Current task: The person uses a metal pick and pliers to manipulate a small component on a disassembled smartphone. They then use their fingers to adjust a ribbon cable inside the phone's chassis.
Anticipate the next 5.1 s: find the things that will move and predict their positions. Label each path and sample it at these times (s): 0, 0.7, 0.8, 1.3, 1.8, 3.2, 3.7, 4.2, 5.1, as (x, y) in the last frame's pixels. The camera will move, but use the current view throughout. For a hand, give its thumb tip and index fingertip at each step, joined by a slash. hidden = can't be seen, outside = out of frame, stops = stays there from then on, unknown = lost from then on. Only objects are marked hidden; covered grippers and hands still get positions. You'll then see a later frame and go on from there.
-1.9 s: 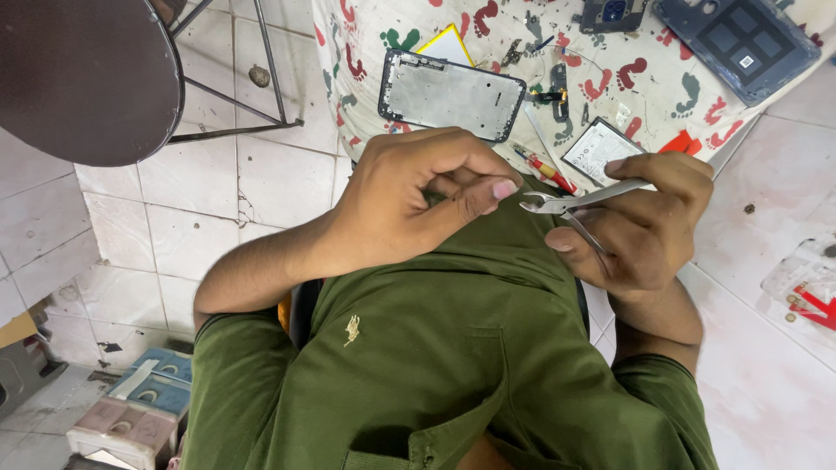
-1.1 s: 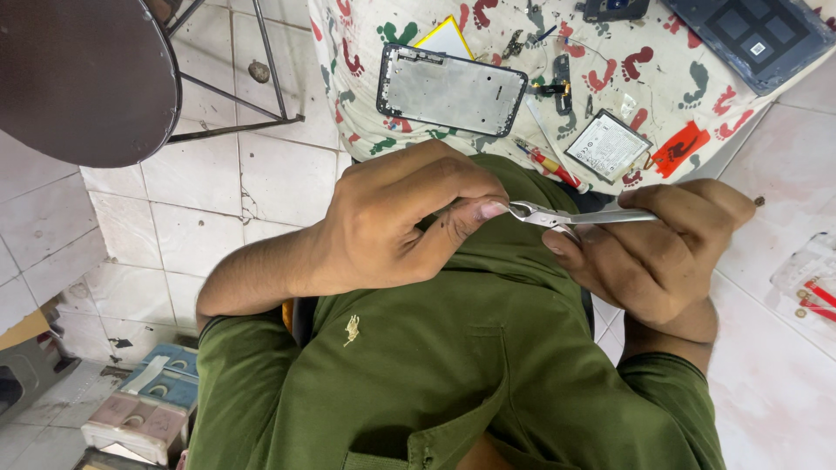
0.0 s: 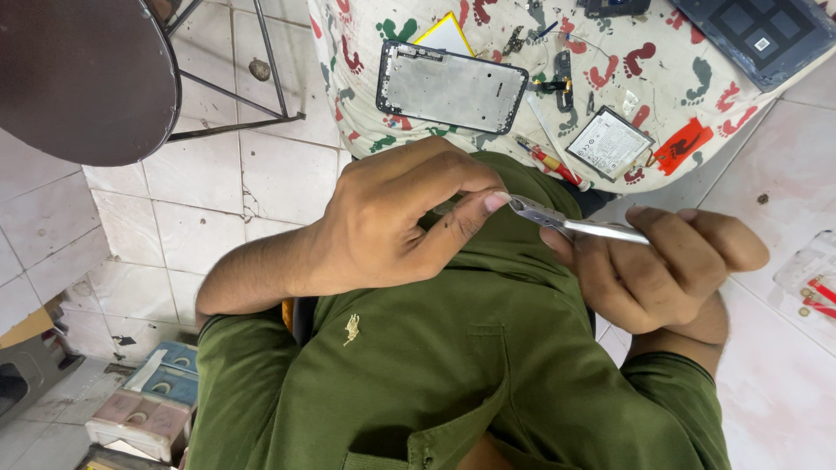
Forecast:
silver metal cutting pliers: (556, 221) (551, 220) (550, 219) (558, 204) (554, 204) (538, 184) (538, 184) (533, 179) (549, 206)
tiny thin phone component: (509, 196) (510, 192) (511, 194) (514, 189) (504, 190) (502, 176) (500, 173) (491, 167) (507, 207)
left hand: (491, 200)/(488, 190) (492, 193)/(499, 181) (488, 197)/(495, 184) (500, 190)/(499, 178) (483, 185)/(483, 174) (479, 181)/(487, 170) (480, 179)/(485, 167) (470, 177)/(480, 162) (478, 200)/(493, 195)
right hand: (551, 230)/(583, 249) (546, 227)/(576, 240) (544, 227)/(576, 240) (550, 218)/(585, 224) (548, 214)/(587, 218) (536, 189)/(585, 217) (530, 195)/(573, 206) (526, 196)/(566, 201) (548, 221)/(582, 215)

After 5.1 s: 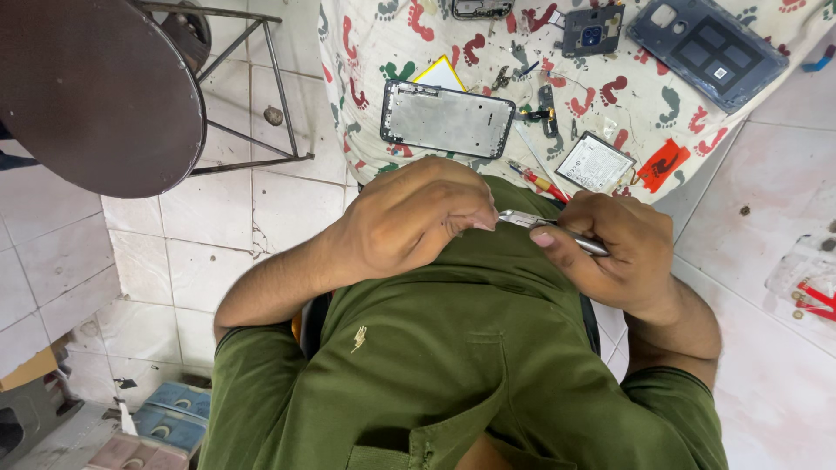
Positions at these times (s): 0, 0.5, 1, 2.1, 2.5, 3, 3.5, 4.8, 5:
silver metal cutting pliers: (538, 223) (530, 234) (532, 234) (555, 178) (538, 177) stops
blue-edged phone chassis with silver plate: (448, 119) (448, 119) (448, 119) (448, 119) (448, 119) (448, 119) (448, 119) (454, 128) (470, 146)
tiny thin phone component: (498, 218) (489, 233) (495, 232) hidden hidden hidden hidden hidden hidden
left hand: (472, 213)/(485, 207) (484, 221)/(480, 214) (488, 224)/(487, 213) (462, 174)/(455, 166) (492, 187)/(486, 152) (488, 205)/(493, 160) (483, 178)/(480, 152) (434, 115)/(437, 104) (443, 143)/(452, 116)
right hand: (537, 236)/(568, 230) (533, 249)/(561, 240) (539, 243)/(566, 240) (545, 183)/(559, 189) (538, 200)/(544, 179) (502, 211)/(501, 197) (493, 189)/(495, 175) (480, 107)/(481, 99) (506, 119)/(509, 113)

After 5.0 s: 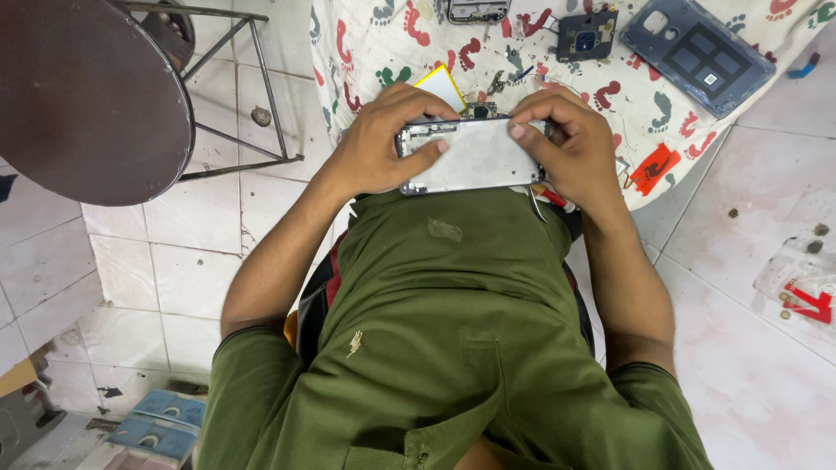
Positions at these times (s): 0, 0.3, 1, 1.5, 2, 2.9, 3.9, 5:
blue-edged phone chassis with silver plate: (473, 155) (496, 199) (467, 283) (481, 291) (486, 298) (489, 298) (491, 274) (489, 295)
left hand: (442, 147)/(452, 120) (429, 282)/(487, 147) (445, 332)/(490, 243) (480, 349)/(497, 255) (492, 360)/(490, 258) (497, 360)/(505, 263) (495, 330)/(497, 246) (480, 333)/(507, 257)
right hand: (507, 123)/(509, 117) (554, 166)/(563, 158) (522, 278)/(530, 262) (526, 270)/(532, 253) (526, 271)/(534, 254) (536, 269)/(547, 248) (528, 255)/(534, 243) (526, 267)/(532, 245)

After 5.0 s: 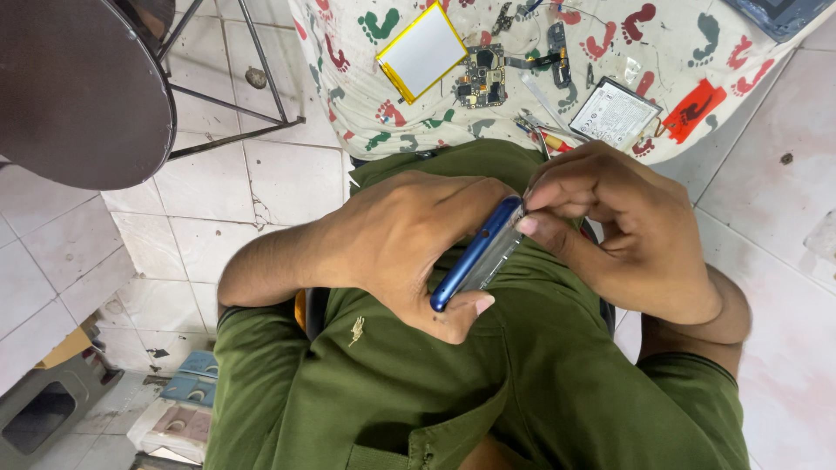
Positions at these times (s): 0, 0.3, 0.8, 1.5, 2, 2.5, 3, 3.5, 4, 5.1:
blue-edged phone chassis with silver plate: (481, 255) (471, 260) (470, 273) (479, 258) (480, 262) (487, 263) (507, 244) (510, 246) stops
left hand: (477, 298)/(504, 211) (453, 287)/(507, 214) (461, 287)/(516, 227) (481, 262)/(515, 211) (484, 269)/(517, 215) (497, 269)/(529, 219) (478, 238)/(512, 211) (485, 226)/(503, 207) (490, 220)/(498, 194) (489, 229)/(484, 193)
right hand: (530, 223)/(536, 197) (525, 233)/(538, 201) (534, 256)/(562, 220) (519, 250)/(552, 201) (523, 247)/(549, 206) (529, 251)/(561, 209) (518, 231)/(541, 185) (520, 234)/(524, 202) (516, 233)/(522, 202) (516, 246)/(522, 215)

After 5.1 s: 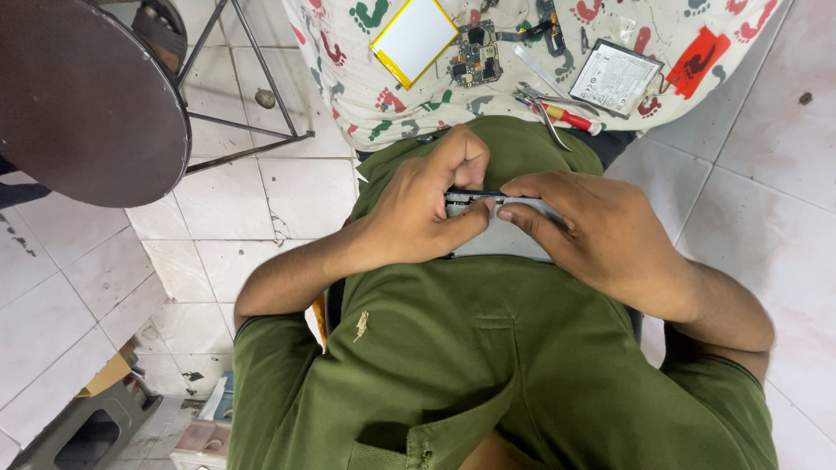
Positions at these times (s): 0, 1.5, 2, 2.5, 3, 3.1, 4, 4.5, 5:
left hand: (483, 209)/(474, 173) (491, 228)/(484, 184) (489, 219)/(479, 176) (479, 216)/(499, 177) (475, 218)/(492, 189) (475, 218)/(493, 189) (467, 227)/(485, 189) (467, 234)/(489, 194) (471, 234)/(489, 193)
right hand: (509, 221)/(513, 189) (507, 224)/(521, 210) (506, 219)/(518, 201) (517, 213)/(517, 192) (513, 212)/(521, 192) (511, 216)/(506, 198) (531, 208)/(509, 202) (498, 210)/(509, 203) (499, 212)/(516, 211)

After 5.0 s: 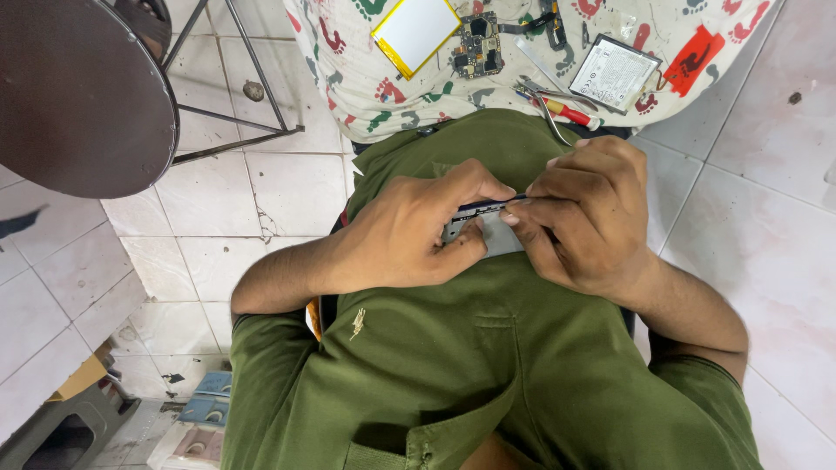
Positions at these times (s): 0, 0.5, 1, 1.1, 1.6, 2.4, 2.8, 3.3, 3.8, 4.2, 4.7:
left hand: (479, 230)/(500, 189) (482, 231)/(502, 191) (481, 230)/(500, 188) (480, 231)/(499, 189) (486, 227)/(498, 196) (488, 206)/(498, 186) (482, 223)/(497, 186) (478, 233)/(496, 191) (487, 219)/(501, 194) stops
right hand: (507, 209)/(526, 208) (509, 212)/(525, 207) (507, 211)/(524, 206) (505, 210)/(524, 204) (510, 209)/(522, 187) (515, 207)/(520, 192) (510, 209)/(509, 196) (510, 213)/(522, 189) (514, 212)/(528, 188) (510, 212)/(521, 188) (514, 210)/(517, 194)

